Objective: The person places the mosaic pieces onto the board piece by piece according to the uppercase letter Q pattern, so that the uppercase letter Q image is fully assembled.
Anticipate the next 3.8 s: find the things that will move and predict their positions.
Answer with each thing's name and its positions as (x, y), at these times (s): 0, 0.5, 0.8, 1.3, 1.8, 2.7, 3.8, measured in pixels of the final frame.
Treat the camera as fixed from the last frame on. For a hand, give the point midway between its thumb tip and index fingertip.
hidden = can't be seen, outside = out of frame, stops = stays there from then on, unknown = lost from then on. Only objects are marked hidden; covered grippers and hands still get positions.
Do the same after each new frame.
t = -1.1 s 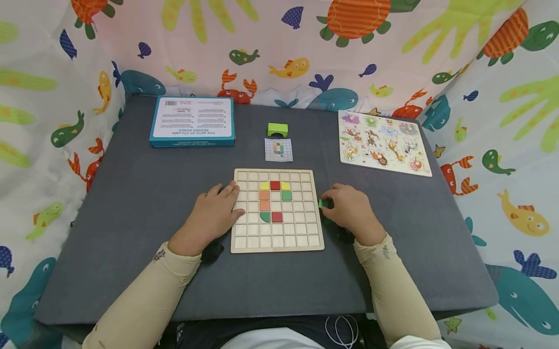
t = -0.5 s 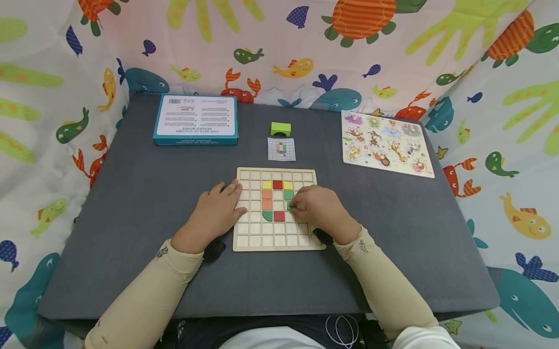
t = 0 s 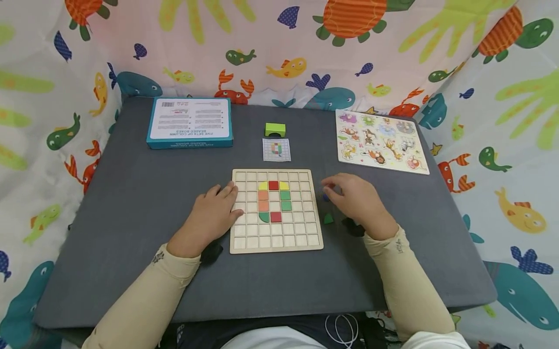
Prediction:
green quarter-circle mosaic piece: (328, 219) (329, 219) (328, 215) (329, 211) (292, 215) (287, 216) (287, 216)
small blue mosaic piece: (326, 198) (326, 198) (326, 198) (326, 198) (326, 198) hidden (289, 225)
right hand: (321, 191) (324, 220) (324, 216) (330, 213) (294, 216) (298, 203) (293, 227)

